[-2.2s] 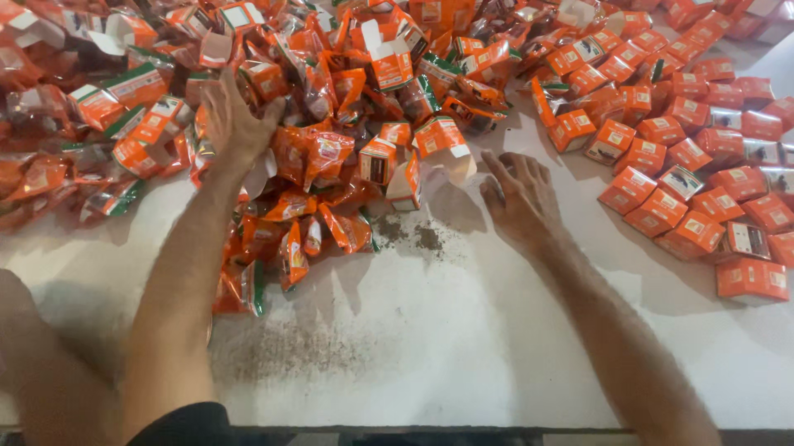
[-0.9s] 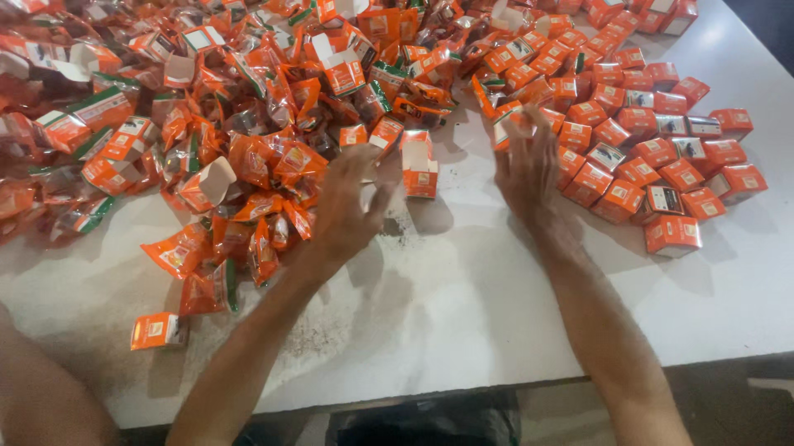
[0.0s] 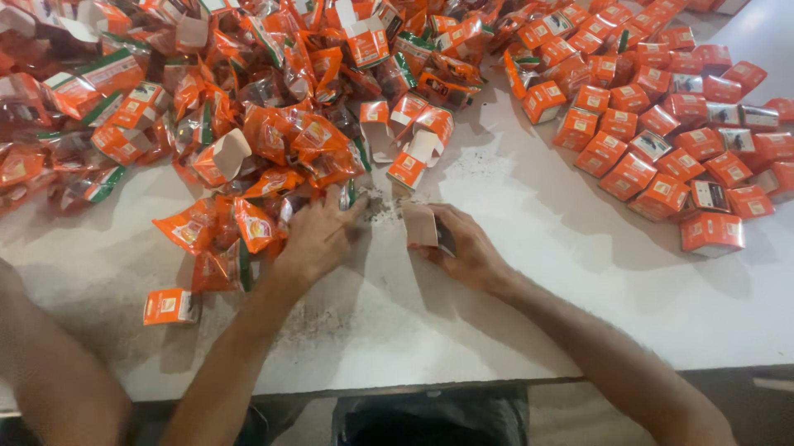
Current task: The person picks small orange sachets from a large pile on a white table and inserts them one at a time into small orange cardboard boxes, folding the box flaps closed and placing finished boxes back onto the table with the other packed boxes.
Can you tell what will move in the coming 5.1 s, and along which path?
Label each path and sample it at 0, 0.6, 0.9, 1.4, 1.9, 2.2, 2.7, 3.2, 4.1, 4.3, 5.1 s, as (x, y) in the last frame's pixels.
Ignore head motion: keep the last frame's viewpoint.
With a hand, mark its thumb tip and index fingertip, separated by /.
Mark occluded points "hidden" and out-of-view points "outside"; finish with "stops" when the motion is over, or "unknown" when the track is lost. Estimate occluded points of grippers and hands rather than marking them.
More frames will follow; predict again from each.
small orange cardboard box: (426, 230) (431, 235) (440, 236) (430, 229) (426, 230) (435, 235) (437, 235) (549, 128) stops
small orange cardboard box: (413, 161) (413, 161) (413, 161) (413, 161) (413, 161) (413, 161) (413, 161) (450, 194) (448, 232) (447, 232) (433, 227)
orange and green sachet: (337, 201) (424, 226) (426, 224) (419, 224) hidden hidden hidden hidden hidden hidden hidden
orange and green sachet: (320, 139) (320, 139) (320, 139) (320, 139) (320, 139) (320, 139) (320, 139) (320, 139) (427, 231) (435, 231) (426, 229)
left hand: (355, 234)/(365, 198) (425, 249)/(430, 223) (432, 235)/(431, 221) (428, 220)/(432, 209) (427, 222)/(425, 219) (425, 249)/(432, 227) (432, 262)/(424, 246) (428, 231)/(431, 197) (420, 243)/(428, 236) (434, 246)/(440, 215) (426, 219)/(429, 208)
right hand: (420, 252)/(422, 211) (432, 257)/(434, 224) (431, 255)/(430, 214) (434, 251)/(440, 212) (432, 252)/(429, 218) (442, 254)/(456, 215) (433, 255)/(436, 212) (436, 230)/(433, 202) (438, 254)/(431, 222) (433, 251)/(436, 217) (433, 251)/(434, 208)

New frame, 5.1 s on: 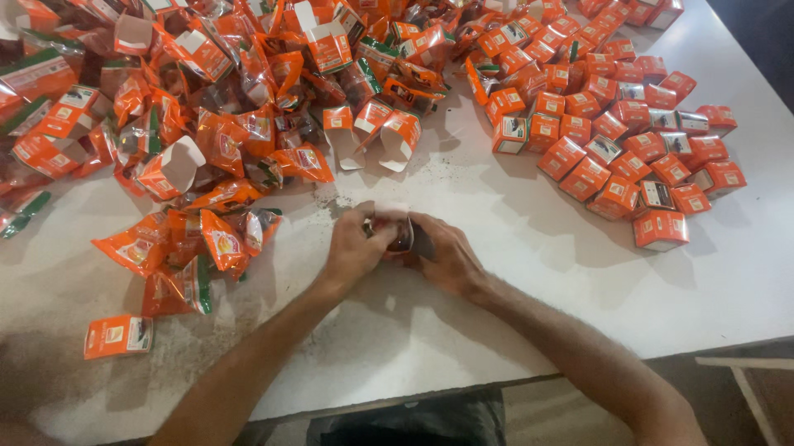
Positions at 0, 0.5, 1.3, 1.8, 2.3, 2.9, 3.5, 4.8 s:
small orange cardboard box: (402, 234) (393, 238) (402, 241) (407, 242) (412, 243) (474, 117) stops
small orange cardboard box: (341, 135) (341, 135) (341, 135) (341, 135) (341, 135) (341, 100) (403, 224) (397, 224)
orange and green sachet: (301, 164) (301, 164) (301, 164) (301, 164) (301, 164) (301, 164) (293, 167) (393, 225)
left hand: (394, 226)/(397, 214) (377, 229)/(393, 222) (392, 233)/(403, 219) (397, 253)/(399, 240) (395, 265)/(401, 245) (370, 129)/(365, 119) (315, 194)/(317, 156) (382, 223)/(376, 200)
right hand: (402, 257)/(402, 214) (402, 260)/(401, 221) (403, 263)/(399, 234) (412, 260)/(427, 222) (405, 264)/(404, 216) (425, 214)/(444, 165) (407, 247)/(407, 202) (401, 252)/(405, 204)

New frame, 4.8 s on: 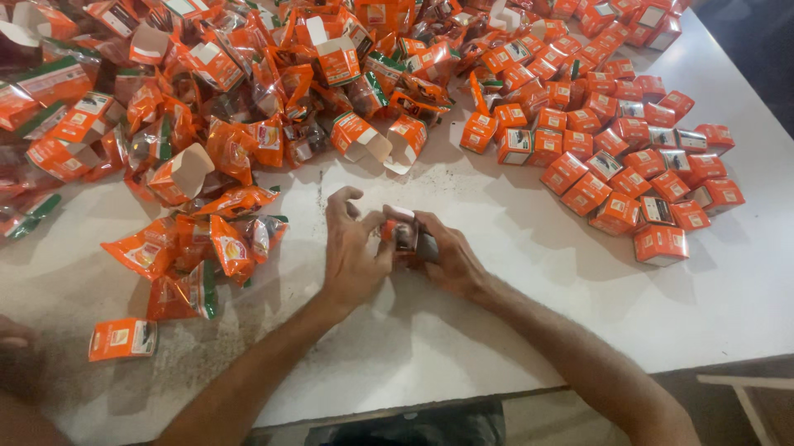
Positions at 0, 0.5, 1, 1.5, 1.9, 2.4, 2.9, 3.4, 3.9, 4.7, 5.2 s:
small orange cardboard box: (402, 234) (401, 232) (397, 236) (403, 240) (409, 246) (402, 245) (490, 151) stops
small orange cardboard box: (404, 142) (404, 142) (404, 142) (404, 142) (404, 142) (404, 142) (421, 134) (431, 214) (409, 244) (413, 261) (408, 246)
orange and green sachet: (266, 235) (266, 235) (266, 235) (266, 235) (266, 235) (266, 235) (266, 235) (264, 228) (286, 218) (411, 249) (400, 243)
left hand: (387, 232)/(382, 210) (390, 228)/(388, 220) (392, 223)/(398, 225) (392, 238)/(406, 221) (401, 252)/(406, 239) (393, 270)/(406, 247) (431, 142)/(408, 110) (308, 239)/(274, 207) (301, 239)/(285, 210) (401, 265)/(404, 244) (388, 244)/(384, 221)
right hand: (405, 261)/(410, 215) (405, 260)/(404, 219) (405, 265)/(396, 226) (408, 265)/(405, 232) (409, 262)/(424, 227) (406, 265)/(402, 216) (429, 216)/(457, 166) (417, 241)/(426, 212) (393, 271)/(399, 228) (404, 273)/(406, 233) (400, 274)/(401, 231)

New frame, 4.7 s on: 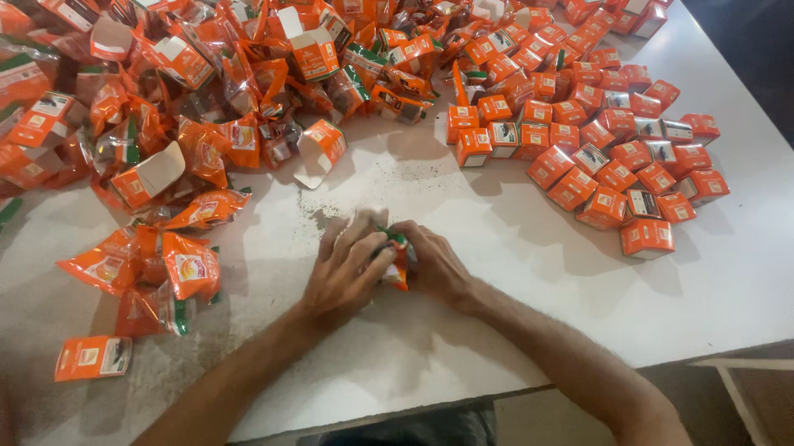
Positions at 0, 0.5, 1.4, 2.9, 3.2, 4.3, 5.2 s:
small orange cardboard box: (396, 264) (390, 248) (369, 248) (382, 240) (406, 205) (439, 147) (439, 147)
small orange cardboard box: (320, 151) (320, 151) (320, 151) (320, 151) (320, 151) (384, 227) (393, 260)
orange and green sachet: (280, 139) (280, 139) (280, 139) (280, 139) (280, 139) (321, 155) (402, 252)
left hand: (385, 266)/(387, 245) (372, 244)/(367, 220) (359, 238)/(367, 233) (377, 260)/(366, 247) (371, 250)/(371, 229) (329, 180)/(325, 152) (386, 260)/(390, 248)
right hand: (389, 272)/(391, 231) (385, 273)/(385, 230) (385, 274)/(373, 236) (390, 262)/(393, 213) (408, 226)/(413, 186) (387, 247)/(402, 191) (386, 275)/(382, 237)

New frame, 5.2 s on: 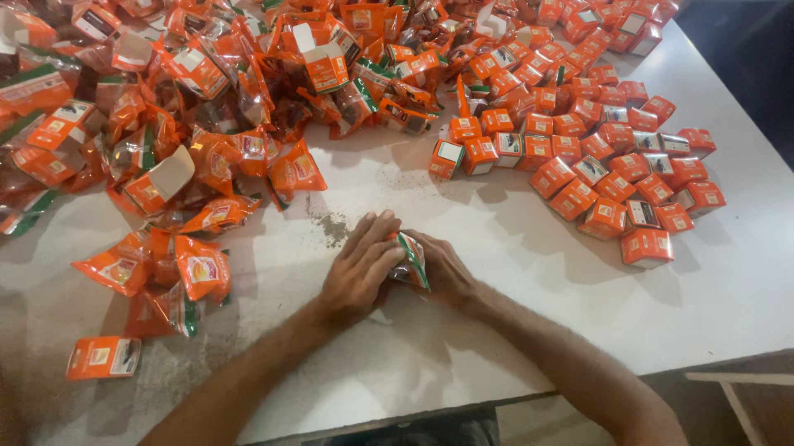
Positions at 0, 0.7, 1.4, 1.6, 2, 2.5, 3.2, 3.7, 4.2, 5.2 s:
small orange cardboard box: (403, 263) (390, 253) (381, 251) (382, 251) (389, 250) (392, 253) (390, 231) (473, 178) stops
small orange cardboard box: (159, 181) (159, 181) (159, 181) (159, 181) (159, 181) (159, 181) (159, 181) (159, 181) (271, 177) (399, 255)
orange and green sachet: (409, 258) (386, 246) (381, 253) (382, 252) hidden hidden hidden hidden hidden hidden
orange and green sachet: (295, 171) (295, 171) (295, 171) (295, 171) (295, 171) (295, 171) (295, 171) (295, 171) (295, 171) (368, 242)
left hand: (392, 266)/(397, 254) (384, 244)/(375, 222) (361, 238)/(372, 239) (379, 247)/(380, 240) (383, 255)/(383, 236) (381, 265)/(382, 253) (381, 262)/(382, 242) (290, 192)/(275, 165) (308, 198)/(284, 165) (376, 267)/(368, 253)
right hand: (392, 282)/(388, 245) (389, 276)/(394, 234) (393, 275)/(382, 239) (388, 273)/(399, 231) (390, 275)/(385, 253) (393, 275)/(405, 244) (398, 251)/(396, 208) (405, 238)/(411, 184) (380, 270)/(391, 202) (395, 264)/(390, 234)

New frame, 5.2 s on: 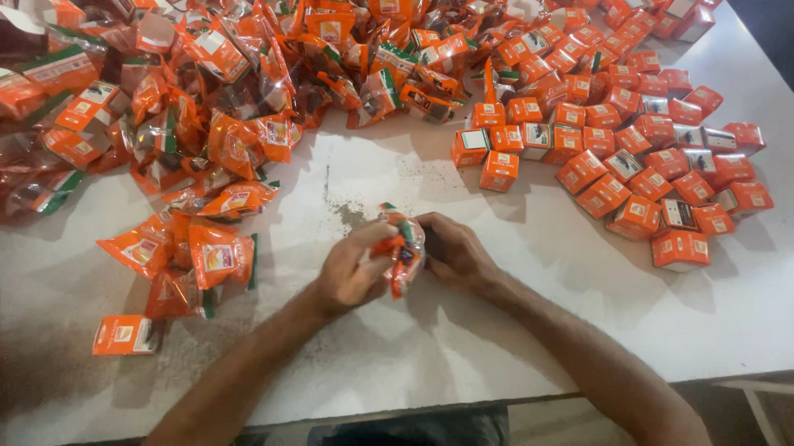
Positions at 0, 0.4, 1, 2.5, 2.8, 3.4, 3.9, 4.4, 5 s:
small orange cardboard box: (536, 140) (536, 140) (536, 140) (536, 140) (536, 140) (580, 133) (604, 135) stops
small orange cardboard box: (506, 139) (506, 139) (506, 139) (506, 139) (506, 139) (550, 125) hidden hidden hidden
small orange cardboard box: (471, 146) (471, 146) (471, 146) (471, 146) (471, 146) (521, 121) (527, 110) stops
small orange cardboard box: (499, 171) (499, 171) (499, 171) (499, 171) (499, 171) (508, 145) (539, 137) stops
small orange cardboard box: (419, 248) (415, 241) (407, 235) (418, 238) (404, 236) (550, 151) (563, 158) stops
small orange cardboard box: (218, 55) (218, 55) (218, 55) (218, 55) (218, 55) (218, 55) (218, 55) (249, 84) (400, 220)
left hand: (396, 261)/(389, 246) (404, 251)/(405, 228) (398, 221)/(403, 219) (400, 248)/(400, 239) (401, 261)/(400, 248) (392, 251)/(392, 225) (351, 117)/(337, 83) (280, 87)/(249, 75) (336, 174)/(314, 133)
right hand: (415, 256)/(410, 226) (421, 256)/(412, 223) (415, 260)/(424, 217) (416, 260)/(424, 231) (404, 262)/(407, 208) (502, 159)/(517, 122) (429, 208)/(429, 162) (435, 196)/(444, 147) (398, 241)/(404, 193)

